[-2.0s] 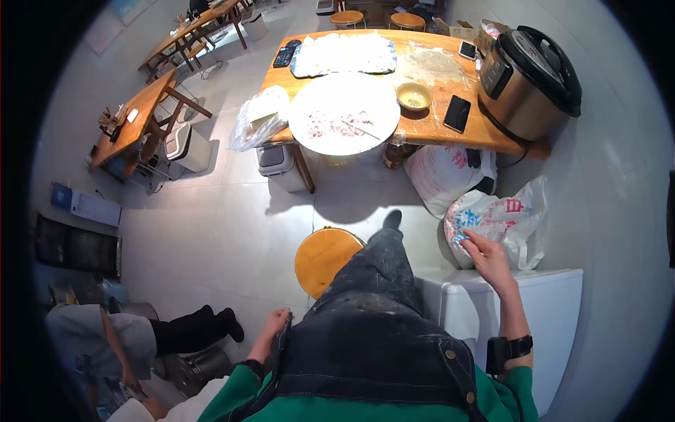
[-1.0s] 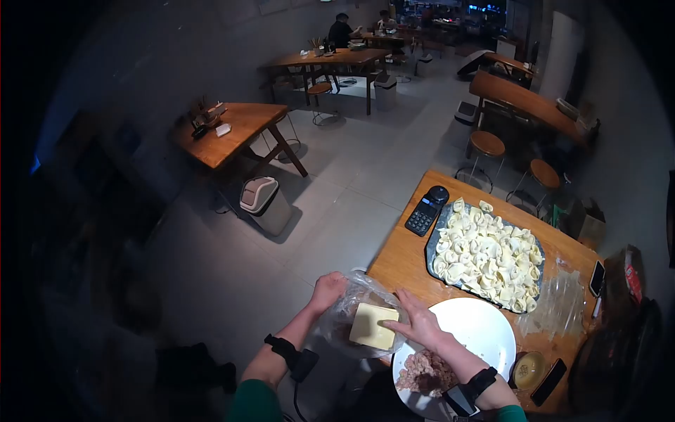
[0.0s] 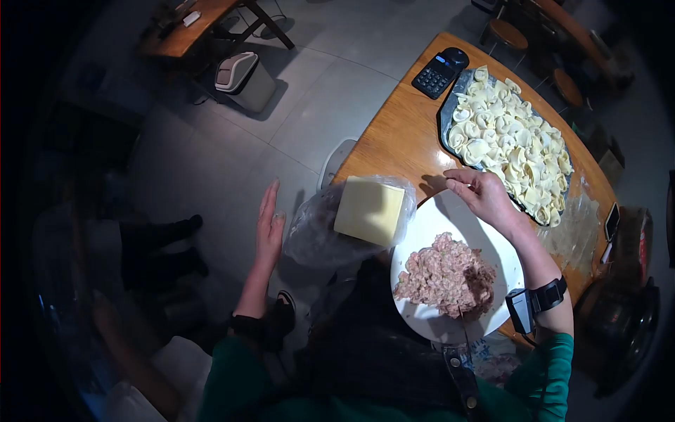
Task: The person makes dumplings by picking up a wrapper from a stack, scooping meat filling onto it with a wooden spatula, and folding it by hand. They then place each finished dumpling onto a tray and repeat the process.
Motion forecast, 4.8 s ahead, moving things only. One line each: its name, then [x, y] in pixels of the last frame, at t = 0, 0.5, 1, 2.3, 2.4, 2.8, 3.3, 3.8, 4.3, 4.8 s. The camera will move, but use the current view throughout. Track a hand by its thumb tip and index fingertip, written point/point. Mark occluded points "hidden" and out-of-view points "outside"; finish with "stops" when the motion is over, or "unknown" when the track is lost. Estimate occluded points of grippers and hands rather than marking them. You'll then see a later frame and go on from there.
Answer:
wooden spatula: [465, 331] [465, 331] [465, 325] [449, 326] [442, 328] [443, 326] [440, 321] [439, 319] [431, 322] [406, 335]
dumpling wrapper: hidden [376, 219] [377, 224] [391, 334] [393, 336] [397, 337] [397, 336] [398, 336] [391, 333] [383, 330]
left hand: [287, 211]/[276, 184] [361, 239]/[369, 233] [363, 217]/[364, 211] [388, 322]/[404, 326] [391, 323]/[407, 326] [395, 324]/[411, 326] unknown
right hand: [450, 187]/[450, 178] [495, 304]/[497, 293] [453, 354]/[462, 344] [446, 359]/[447, 348] [443, 360]/[444, 349] [440, 361]/[441, 351] [442, 353]/[442, 343] [439, 356]/[440, 344] [435, 357]/[433, 343] [415, 367]/[412, 360]

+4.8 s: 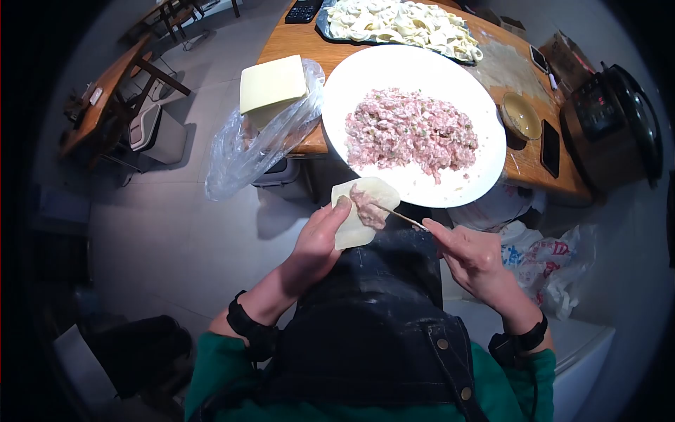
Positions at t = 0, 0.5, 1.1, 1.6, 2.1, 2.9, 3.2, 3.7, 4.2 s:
wooden spatula: [404, 217] [448, 137] [430, 143] [451, 135] [495, 125] [465, 113] [484, 126] [402, 154] [459, 23]
dumpling wrapper: [363, 211] [384, 151] [412, 138] [413, 116] [388, 119] [414, 142] [422, 139] [422, 151] hidden
left hand: [347, 201]/[373, 198] [365, 137]/[386, 133] [382, 114]/[412, 106] [369, 77]/[413, 71] [376, 93]/[377, 85] [411, 118]/[417, 111] [398, 115]/[406, 104] [408, 146]/[425, 122] [287, 83]/[291, 71]
right hand: [446, 245]/[430, 219] [477, 172]/[469, 152] [462, 175]/[451, 150] [476, 166]/[462, 135] [518, 157]/[517, 143] [473, 155]/[473, 150] [438, 153]/[442, 144] [440, 139]/[443, 134] [472, 47]/[465, 43]

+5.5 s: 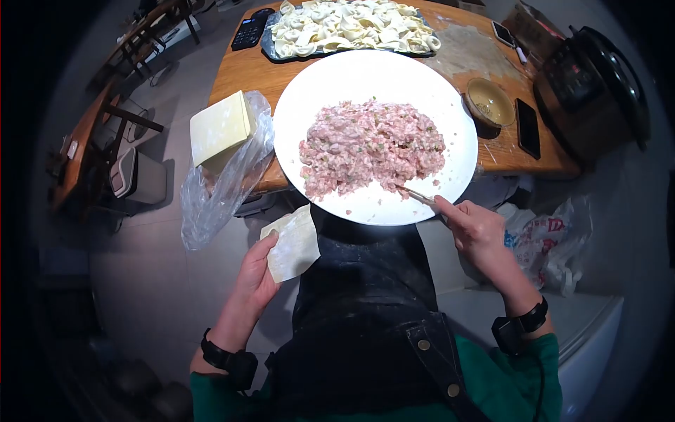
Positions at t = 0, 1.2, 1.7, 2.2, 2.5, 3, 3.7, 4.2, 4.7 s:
wooden spatula: [418, 196] [416, 196] [389, 242] [367, 222] [411, 203] [403, 191] [384, 158] [424, 147] [357, 189]
dumpling wrapper: [291, 244] [364, 245] [353, 251] [335, 218] [328, 189] [314, 168] [355, 186] [358, 171] [383, 176]
left hand: [272, 228]/[290, 215] [346, 220]/[373, 215] [331, 230]/[366, 228] [300, 203]/[335, 186] [264, 171]/[320, 128] [290, 152]/[305, 134] [351, 164]/[358, 149] [324, 157]/[339, 138] [365, 185]/[378, 161]
right hand: [457, 219]/[437, 199] [458, 231]/[439, 208] [435, 270]/[411, 250] [405, 240]/[385, 206] [413, 221]/[384, 201] [448, 202]/[442, 186] [427, 174]/[424, 179] [383, 185]/[386, 172] [396, 172]/[400, 166]

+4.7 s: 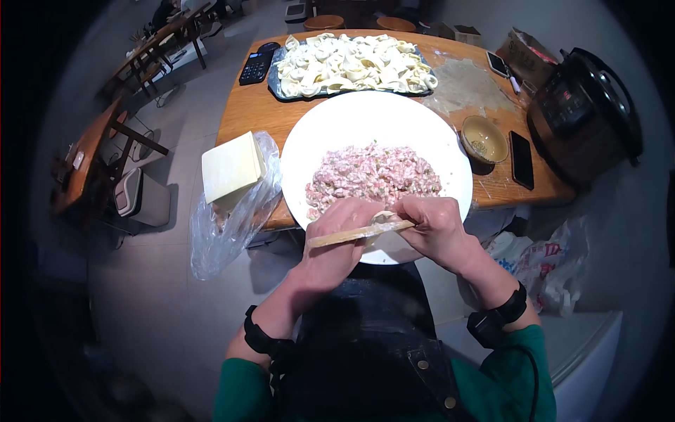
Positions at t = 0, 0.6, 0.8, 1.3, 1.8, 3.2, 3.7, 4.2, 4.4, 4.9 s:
wooden spatula: [361, 233] [402, 79] [417, 161] [425, 232] [423, 230] [414, 195] [379, 213] [390, 225] [393, 216] [472, 133]
dumpling wrapper: hidden [233, 154] [229, 162] [207, 144] [247, 233] [341, 245] [348, 213] [335, 212] [328, 206] [342, 213]
left hand: [368, 229]/[379, 208] [232, 175]/[233, 161] [232, 179]/[230, 172] [187, 148]/[194, 142] [215, 232]/[231, 212] [311, 235]/[338, 218] [318, 193]/[349, 175] [305, 206]/[329, 160] [312, 185]/[318, 162] [335, 193]/[351, 184]
right hand: [396, 216]/[400, 211] [424, 103]/[418, 97] [441, 183]/[430, 175] [453, 254]/[444, 237] [458, 248]/[442, 232] [441, 224]/[434, 206] [416, 235]/[399, 199] [405, 239]/[378, 223] [429, 227]/[420, 210] [491, 155]/[489, 157]

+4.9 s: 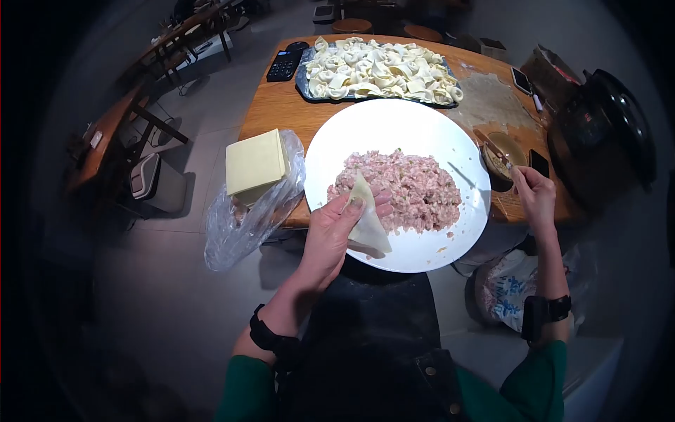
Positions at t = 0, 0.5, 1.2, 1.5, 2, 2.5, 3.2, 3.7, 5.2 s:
wooden spatula: [495, 150] [420, 219] [388, 221] [461, 48] [452, 142] [476, 64] [441, 35] [467, 102] [457, 237]
dumpling wrapper: [366, 218] [376, 224] [415, 209] [452, 50] [485, 66] [478, 72] hidden hidden hidden
dumpling wrapper: hidden hidden hidden hidden [259, 154] [259, 154] [259, 154] [261, 153] [373, 290]
left hand: [360, 198]/[376, 190] [361, 202]/[374, 182] [383, 224]/[402, 198] [308, 187]/[317, 157] [261, 171]/[261, 162] [257, 172]/[263, 159] [256, 172]/[265, 154] [255, 161]/[256, 156] [356, 276]/[377, 268]
right hand: [512, 173]/[510, 175] [399, 250]/[404, 235] [422, 196]/[434, 198] [459, 72]/[466, 64] [472, 163]/[468, 158] [487, 77]/[487, 74] [448, 47]/[451, 47] [483, 129]/[470, 125] [482, 264]/[472, 248]

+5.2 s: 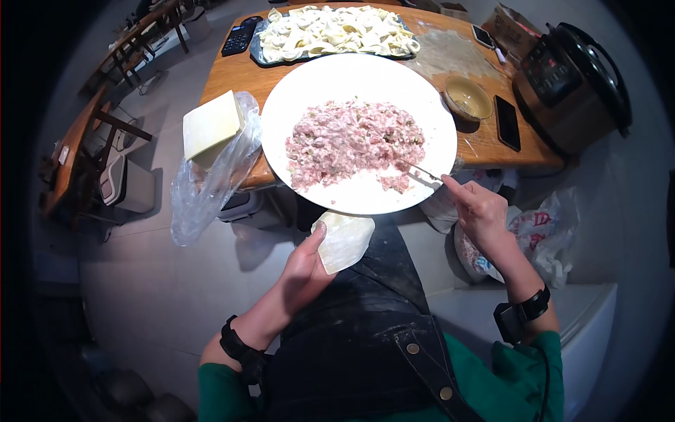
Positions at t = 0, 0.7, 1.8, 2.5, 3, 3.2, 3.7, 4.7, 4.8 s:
wooden spatula: [424, 172] [365, 231] [354, 228] [358, 144] [403, 136] [473, 97] [364, 137] [316, 159] [350, 19]
dumpling wrapper: [344, 241] [347, 238] [323, 238] [288, 147] [301, 149] [307, 155] [343, 165] [341, 159] [340, 57]
left hand: [322, 224]/[344, 216] [320, 218]/[347, 211] [291, 224]/[322, 214] [212, 126]/[266, 90] [278, 126]/[283, 114] [290, 128]/[299, 119] [339, 140]/[346, 133] [322, 161]/[333, 129] [293, 154]/[300, 113]
right hand: [456, 199]/[442, 181] [419, 253]/[394, 236] [409, 247]/[380, 228] [367, 164]/[332, 142] [444, 149]/[436, 130] [495, 116]/[491, 110] [411, 142]/[409, 152] [350, 132]/[363, 124] [352, 50]/[364, 46]

